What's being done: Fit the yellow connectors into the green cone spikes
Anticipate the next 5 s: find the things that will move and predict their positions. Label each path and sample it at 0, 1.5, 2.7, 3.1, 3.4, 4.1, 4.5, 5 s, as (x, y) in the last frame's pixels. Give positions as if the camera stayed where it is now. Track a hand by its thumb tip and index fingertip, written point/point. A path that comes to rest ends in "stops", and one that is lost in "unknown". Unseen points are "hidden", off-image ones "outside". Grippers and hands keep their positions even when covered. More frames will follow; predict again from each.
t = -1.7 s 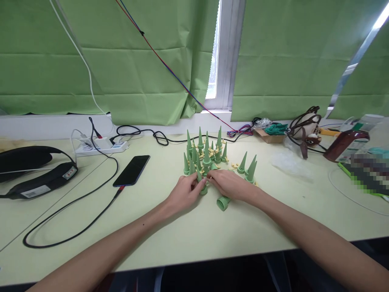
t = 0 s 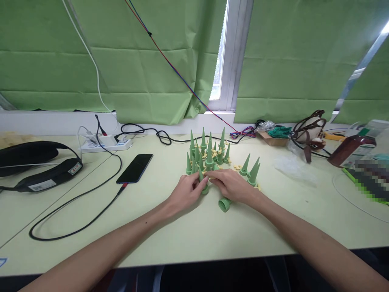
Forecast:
left hand: (208, 178)/(198, 189) (203, 180)/(205, 179) (149, 163)/(139, 158) (148, 164)/(144, 156) (142, 156)/(135, 152) (135, 165)/(137, 162) (142, 156)/(142, 155) (137, 148)/(137, 147)
right hand: (214, 180)/(207, 182) (211, 174)/(209, 178) (215, 176)/(217, 182) (214, 177)/(219, 184) stops

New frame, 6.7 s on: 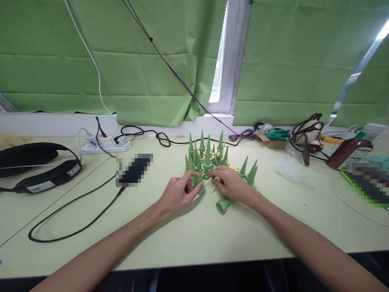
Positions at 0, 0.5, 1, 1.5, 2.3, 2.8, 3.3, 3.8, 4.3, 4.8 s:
green cone spike: (201, 184) (201, 183) (202, 185) (202, 185) (199, 182) (196, 176) (197, 177) stops
yellow connector: (212, 179) (210, 183) (210, 185) (209, 186) (205, 181) (203, 174) (205, 177) (206, 178) stops
left hand: (200, 185)/(198, 180) (203, 188)/(198, 191) (205, 192)/(197, 196) (205, 192)/(196, 197) (204, 187)/(194, 193) (198, 176)/(199, 180) (199, 177)/(199, 180) (200, 177)/(200, 179) (200, 182)/(200, 181) (200, 183)/(202, 183)
right hand: (214, 179)/(209, 180) (213, 188)/(210, 187) (211, 187)/(208, 186) (213, 189)/(207, 190) (210, 181)/(205, 184) (209, 176)/(202, 177) (207, 179)/(202, 178) (207, 180)/(204, 181) (207, 180)/(205, 183) (207, 179)/(208, 185)

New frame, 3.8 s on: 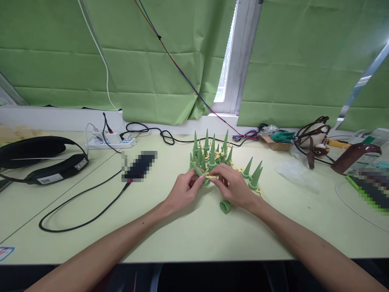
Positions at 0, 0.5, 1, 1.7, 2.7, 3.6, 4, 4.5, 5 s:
green cone spike: (202, 175) (202, 176) (203, 178) (205, 182) (209, 182) (210, 176) (206, 180) (206, 175) (206, 178)
yellow connector: (212, 177) (211, 178) (211, 179) (213, 182) (215, 175) (219, 173) (220, 178) stops
left hand: (206, 176)/(205, 178) (205, 180)/(206, 180) (206, 182)/(207, 182) (207, 184)/(210, 183) (209, 181)/(203, 190) (204, 177)/(202, 187) (204, 173)/(202, 193) (210, 184)/(207, 185) (209, 185)/(209, 183)
right hand: (213, 179)/(210, 179) (213, 179)/(211, 182) (213, 178)/(214, 183) (214, 176)/(220, 187) (218, 172)/(216, 179) (221, 170)/(218, 178) (217, 175)/(213, 180) stops

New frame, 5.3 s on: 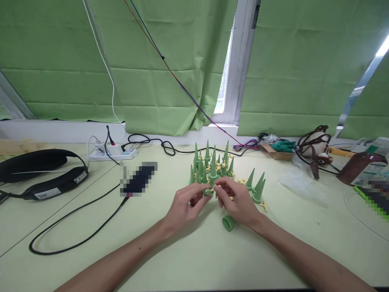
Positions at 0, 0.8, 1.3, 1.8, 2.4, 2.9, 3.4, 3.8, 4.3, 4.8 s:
left hand: (209, 196)/(212, 190) (207, 190)/(204, 210) (212, 197)/(211, 201) (208, 199)/(211, 195) (203, 186)/(202, 199) (205, 187)/(204, 210) (211, 200)/(206, 202) (210, 199)/(212, 191) (208, 199)/(210, 190) (205, 198)/(215, 190)
right hand: (216, 188)/(214, 190) (220, 189)/(214, 193) (218, 190)/(214, 194) (219, 193)/(213, 197) (220, 190)/(214, 192) (218, 193)/(212, 198) (218, 192)/(214, 196) (216, 193)/(214, 194) (216, 189)/(218, 199) (216, 190)/(226, 202)

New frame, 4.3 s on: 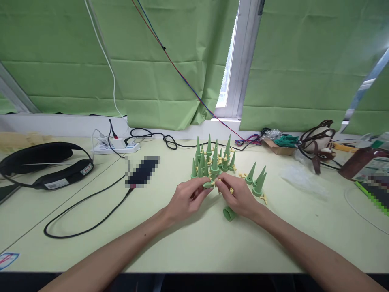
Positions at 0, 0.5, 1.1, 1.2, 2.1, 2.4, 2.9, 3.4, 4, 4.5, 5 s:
left hand: (209, 190)/(211, 182) (206, 189)/(216, 182) (206, 180)/(202, 196) (206, 179)/(203, 200) (214, 192)/(215, 181) (209, 186)/(204, 184) (207, 179)/(206, 198) (210, 185)/(213, 185) (208, 189)/(208, 180) (208, 182)/(208, 199) (213, 190)/(208, 193)
right hand: (217, 181)/(219, 190) (218, 181)/(227, 193) (222, 178)/(222, 187) (220, 182)/(218, 190) (218, 184)/(224, 194) (221, 181)/(219, 188) (220, 182)/(216, 186) (219, 181)/(219, 190) (219, 181)/(224, 191) (220, 180)/(216, 186) (219, 181)/(219, 188)

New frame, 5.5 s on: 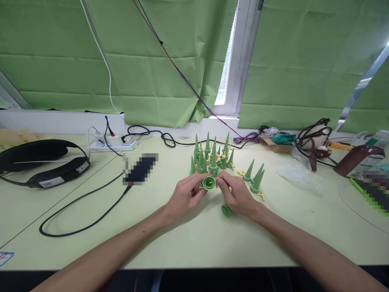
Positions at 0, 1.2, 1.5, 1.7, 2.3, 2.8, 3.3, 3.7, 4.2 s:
left hand: (206, 187)/(211, 180) (207, 181)/(205, 190) (208, 186)/(207, 188) (207, 185)/(208, 186) (206, 184)/(213, 176) (207, 177)/(204, 194) (210, 183)/(207, 192) (214, 190)/(203, 193) (212, 187)/(208, 183)
right hand: (218, 180)/(221, 190) (217, 180)/(212, 182) (216, 180)/(211, 182) (216, 179)/(213, 183) (217, 178)/(219, 187) (218, 176)/(216, 182) (218, 178)/(215, 183) (218, 178)/(224, 190) (218, 178)/(224, 190)

